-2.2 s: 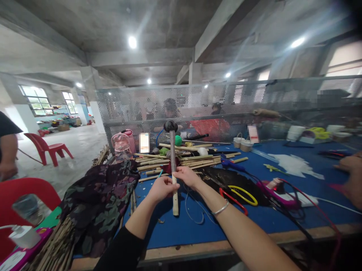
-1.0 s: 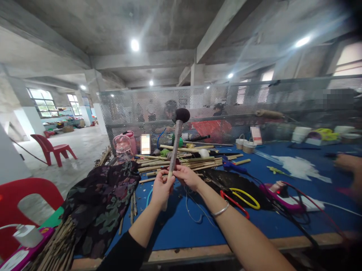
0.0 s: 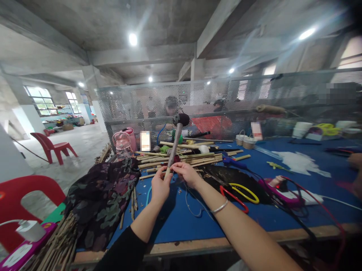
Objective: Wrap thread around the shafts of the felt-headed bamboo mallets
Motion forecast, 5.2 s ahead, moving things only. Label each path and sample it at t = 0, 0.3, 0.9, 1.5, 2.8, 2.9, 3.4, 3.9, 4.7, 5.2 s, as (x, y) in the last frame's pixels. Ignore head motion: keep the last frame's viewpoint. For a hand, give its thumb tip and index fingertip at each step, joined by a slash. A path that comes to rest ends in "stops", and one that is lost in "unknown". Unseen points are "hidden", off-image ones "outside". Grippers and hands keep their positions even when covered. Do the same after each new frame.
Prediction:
strand of grey thread: (189, 209) (188, 208) (189, 206) (192, 206) (194, 204) (193, 203) (194, 203) (195, 202) (197, 207) (195, 205)
left hand: (173, 173)/(169, 168) (173, 171)/(170, 168) (174, 170)/(175, 170) (179, 176)/(181, 178) (181, 180)/(175, 179) (181, 181)/(174, 179) (181, 181)/(176, 179) (180, 180)/(176, 177) (179, 178)/(180, 177) (180, 180)/(179, 178)

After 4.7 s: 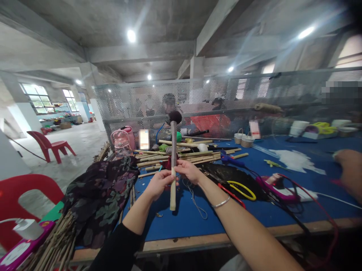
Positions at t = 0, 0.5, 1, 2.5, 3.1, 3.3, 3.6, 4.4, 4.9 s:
bamboo mallet with dark felt head: (174, 160) (176, 159) (175, 159) (154, 153) stops
strand of grey thread: (196, 205) (193, 202) (189, 200) (189, 214) (177, 201) (194, 185) (199, 191) (189, 177) hidden
left hand: (177, 176)/(178, 175) (178, 178)/(178, 176) (179, 177)/(178, 177) (159, 165)/(158, 168) (157, 164)/(157, 164) (157, 163)/(157, 163) unknown
right hand: (173, 169)/(172, 168) (172, 169)/(172, 168) (173, 169)/(173, 168) (222, 227)/(219, 228) (167, 153)/(166, 148) (180, 144)/(180, 144) (181, 156)/(185, 157) (174, 114)/(175, 116) unknown

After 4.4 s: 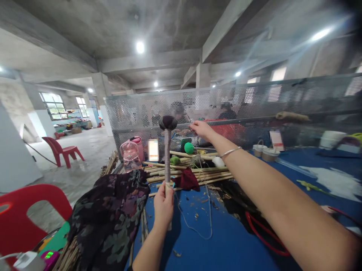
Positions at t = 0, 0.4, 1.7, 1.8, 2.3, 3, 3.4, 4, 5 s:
bamboo mallet with dark felt head: (167, 171) (168, 171) (171, 172) (171, 172) (168, 173) (170, 173) (169, 172) (178, 177) (191, 179)
strand of grey thread: (209, 203) hidden (231, 223) (231, 222) (219, 203) (236, 227) (226, 214) (211, 250) (213, 244)
ball of grey thread: (196, 160) (196, 160) (196, 160) (196, 160) (196, 160) (194, 171) (194, 163) (199, 166) (199, 166)
left hand: (173, 186)/(172, 183) (173, 185)/(172, 183) (175, 188)/(175, 186) (176, 188)/(175, 186) (173, 187)/(173, 188) (174, 188)/(175, 188) (173, 187)/(174, 187) (181, 194)/(180, 189) (195, 196)/(191, 195)

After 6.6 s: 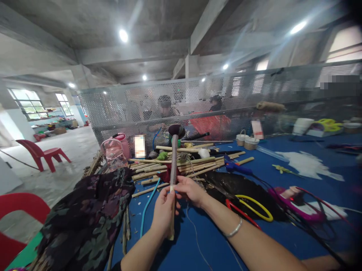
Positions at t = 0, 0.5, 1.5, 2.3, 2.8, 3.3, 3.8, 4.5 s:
strand of grey thread: (195, 229) (196, 232) (205, 236) (210, 236) (208, 235) (208, 236) (207, 237) (212, 237)
left hand: (175, 187)/(175, 187) (180, 192)/(179, 190) (183, 196)/(179, 194) (183, 195)/(182, 193) (181, 193)/(179, 191) (172, 188)/(175, 195) (179, 191)/(173, 193) (175, 190)/(171, 188)
right hand: (171, 187)/(169, 184) (172, 187)/(172, 185) (172, 191)/(171, 187) (174, 192)/(172, 189) (174, 191)/(171, 189) (173, 192)/(169, 188) (173, 191)/(168, 185) (172, 190)/(173, 191)

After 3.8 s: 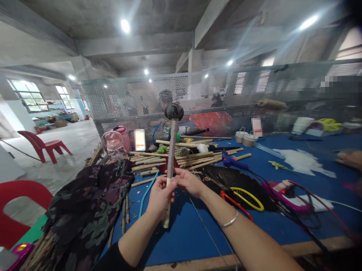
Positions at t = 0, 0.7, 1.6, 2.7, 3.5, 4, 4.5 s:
bamboo mallet with dark felt head: (171, 164) (169, 167) (170, 164) (177, 164) (178, 161) (182, 157) (181, 155)
strand of grey thread: (201, 221) (205, 222) (200, 218) (204, 222) (211, 225) (211, 226) (210, 228)
left hand: (176, 180)/(171, 182) (173, 180)/(169, 178) (174, 180)/(171, 177) (180, 193)/(176, 188) (185, 187)/(182, 191) (180, 186)/(178, 183) (179, 178)/(177, 178)
right hand: (171, 179)/(166, 175) (170, 180)/(172, 181) (172, 174)/(176, 177) (173, 179)/(175, 177) (176, 177)/(174, 174) stops

